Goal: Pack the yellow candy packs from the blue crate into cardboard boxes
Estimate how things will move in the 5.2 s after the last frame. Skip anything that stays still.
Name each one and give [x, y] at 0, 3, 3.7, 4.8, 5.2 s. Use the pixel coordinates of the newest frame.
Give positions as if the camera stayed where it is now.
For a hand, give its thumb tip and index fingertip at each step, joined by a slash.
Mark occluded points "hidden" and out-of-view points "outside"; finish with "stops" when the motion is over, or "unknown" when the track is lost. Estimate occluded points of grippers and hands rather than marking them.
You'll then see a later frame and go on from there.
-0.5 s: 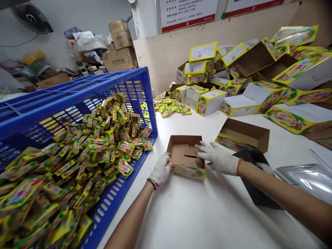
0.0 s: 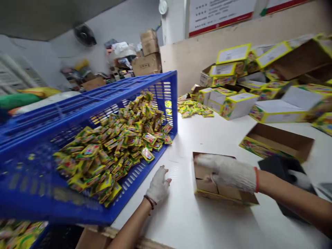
stack of yellow candy packs: hidden hidden [235, 244] [231, 234] [237, 224]
right hand: [202, 169]/[191, 161] [161, 222]/[156, 221] outside/[239, 242] [234, 241]/[225, 227] [237, 214]/[221, 204]

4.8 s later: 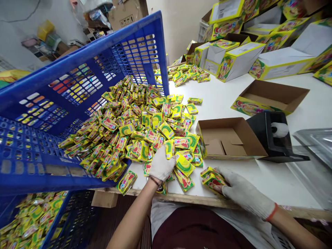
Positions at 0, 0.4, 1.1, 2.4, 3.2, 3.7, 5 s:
open yellow cardboard box: [228, 139] [228, 139] [228, 139] [228, 139] [228, 139] [224, 139] [242, 180]
stack of yellow candy packs: [213, 180] [218, 173] [225, 178] [225, 175] [224, 186] [246, 150] [224, 177]
left hand: [175, 155]/[168, 147] [194, 171]/[197, 172] [213, 174]/[217, 176] [227, 166]/[219, 157] [214, 175]/[210, 165] [213, 163]/[217, 163] [211, 167]/[214, 150]
right hand: [215, 184]/[209, 176] [219, 166]/[207, 160] [234, 171]/[219, 163] [235, 176]/[225, 159] [223, 202]/[218, 171] [250, 159]/[241, 141] [229, 159]/[221, 157]

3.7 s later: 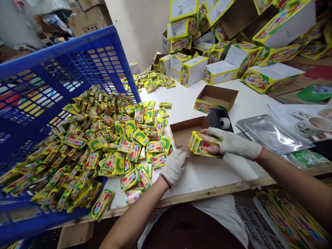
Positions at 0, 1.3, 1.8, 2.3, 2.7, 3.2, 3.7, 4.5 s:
open yellow cardboard box: [191, 137] [203, 172] [202, 164] [199, 163] [199, 163] [204, 167] stops
stack of yellow candy packs: [204, 144] [190, 172] [194, 178] [195, 176] stops
stack of yellow candy packs: hidden hidden hidden hidden hidden hidden [161, 151] [159, 163]
left hand: [183, 161]/[187, 160] [179, 166]/[178, 149] [200, 201]/[202, 184] [197, 200]/[200, 183] [203, 204]/[202, 185] [162, 151]/[156, 140] [135, 157]/[131, 150] [141, 138]/[143, 138]
right hand: [206, 151]/[200, 136] [191, 155]/[186, 154] [219, 160]/[217, 160] unknown

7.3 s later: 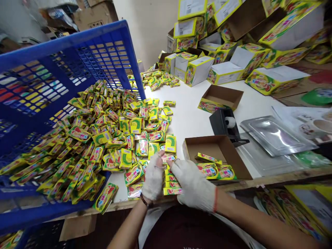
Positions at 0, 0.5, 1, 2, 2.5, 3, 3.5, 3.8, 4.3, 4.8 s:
open yellow cardboard box: [215, 160] [215, 160] [219, 161] [210, 165] stops
stack of yellow candy packs: [172, 178] [202, 160] [242, 137] [191, 156] [190, 157] [189, 155] [191, 157] [190, 155] [193, 155] [197, 157]
left hand: [160, 157]/[164, 150] [206, 151]/[207, 152] [205, 177]/[204, 176] [198, 188]/[202, 185] stops

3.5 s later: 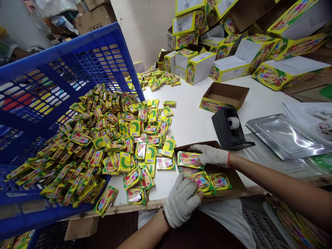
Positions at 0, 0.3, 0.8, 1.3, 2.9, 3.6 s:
stack of yellow candy packs: [190, 161] [189, 159] [192, 159] [197, 161] [202, 160] [204, 164]
left hand: [198, 196]/[202, 194] [198, 196]/[202, 195] [198, 196]/[202, 194] [198, 195]/[202, 194] [192, 166]/[192, 164] [195, 169]/[198, 157]
right hand: [192, 167]/[186, 155] [191, 162]/[188, 160] [198, 170]/[190, 156] [209, 168]/[195, 147] unknown

